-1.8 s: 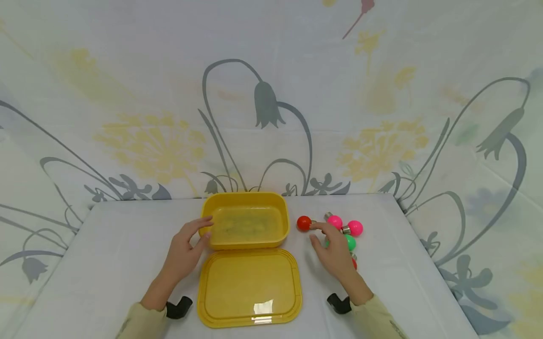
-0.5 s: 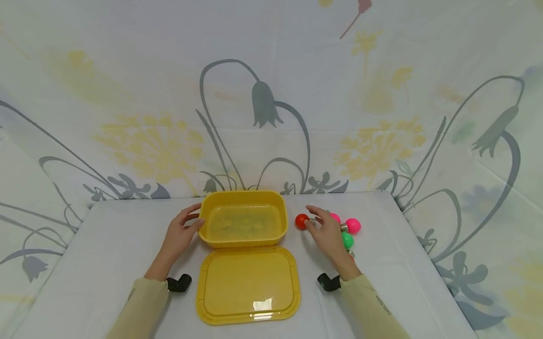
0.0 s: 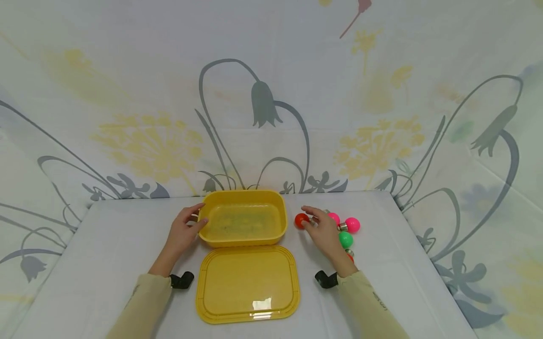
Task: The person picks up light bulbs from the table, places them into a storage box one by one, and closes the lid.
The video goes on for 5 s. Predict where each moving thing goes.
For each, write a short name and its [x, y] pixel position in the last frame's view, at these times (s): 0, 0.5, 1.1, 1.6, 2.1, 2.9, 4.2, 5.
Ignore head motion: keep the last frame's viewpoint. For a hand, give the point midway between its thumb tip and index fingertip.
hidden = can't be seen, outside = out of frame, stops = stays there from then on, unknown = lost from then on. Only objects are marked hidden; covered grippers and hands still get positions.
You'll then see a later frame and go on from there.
red light bulb: [302, 221] [302, 221] [303, 222] [303, 221] [302, 222] [304, 217] [282, 209] [265, 204]
left hand: [210, 211] [212, 215] [215, 218] stops
right hand: [304, 214] [306, 216] [303, 219] [303, 220] [302, 220] [306, 215] [287, 208] [269, 205]

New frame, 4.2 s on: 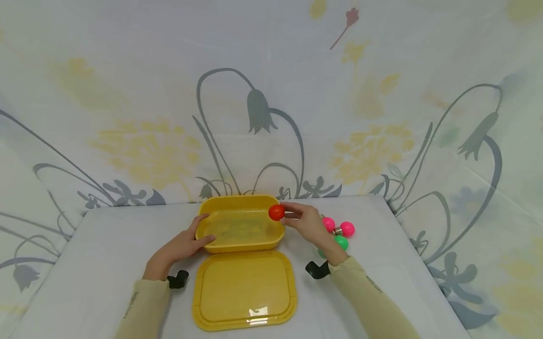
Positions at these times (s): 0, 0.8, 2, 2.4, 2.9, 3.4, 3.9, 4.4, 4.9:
red light bulb: [278, 213] [261, 208] [251, 207] [248, 205] [241, 205] [239, 208] [236, 211] [235, 213] [231, 214]
right hand: [283, 212] [265, 209] [256, 206] [253, 204] [246, 204] [244, 206] [241, 208] [240, 209] [237, 210]

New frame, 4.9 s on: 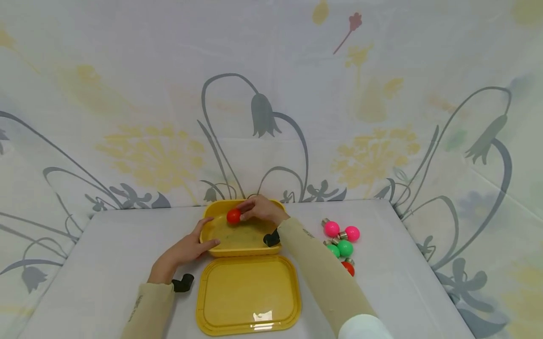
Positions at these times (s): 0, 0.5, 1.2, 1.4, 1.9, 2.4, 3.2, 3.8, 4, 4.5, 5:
right hand: [241, 213] [238, 215] [238, 215] [240, 213] [241, 207] [246, 203] [268, 198] [291, 202] [298, 205] [315, 210] [334, 211]

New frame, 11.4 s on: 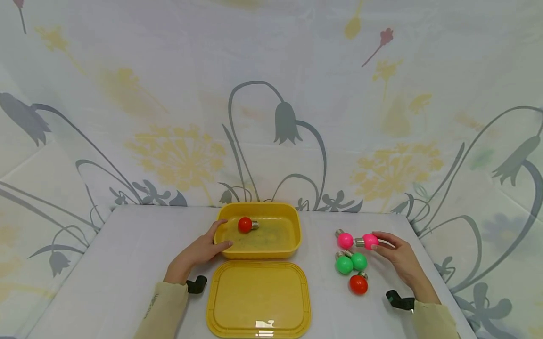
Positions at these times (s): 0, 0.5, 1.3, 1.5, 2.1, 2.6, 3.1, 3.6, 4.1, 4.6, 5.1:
pink light bulb: [368, 241] [363, 240] [354, 240] [351, 240] [344, 242] [340, 241] [335, 239] [328, 235] [321, 232] [315, 228] [308, 224]
right hand: [374, 237] [368, 237] [358, 236] [355, 237] [348, 238] [343, 237] [338, 235] [331, 232] [324, 229] [319, 225] [312, 219]

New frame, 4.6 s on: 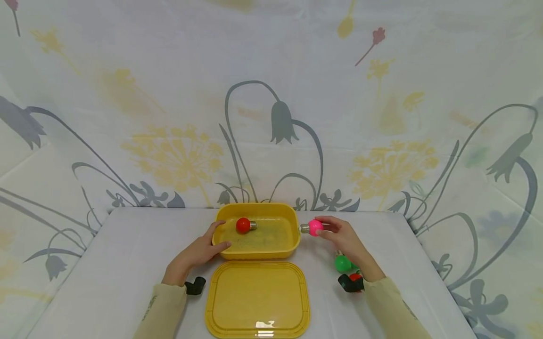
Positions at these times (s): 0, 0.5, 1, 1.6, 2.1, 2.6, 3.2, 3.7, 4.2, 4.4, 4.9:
pink light bulb: [313, 228] [306, 223] [298, 218] [291, 215] [287, 214] [280, 215] [274, 214] [271, 215] [266, 214] stops
right hand: [316, 224] [309, 219] [302, 214] [296, 211] [289, 211] [282, 212] [277, 210] [273, 211] [268, 211] stops

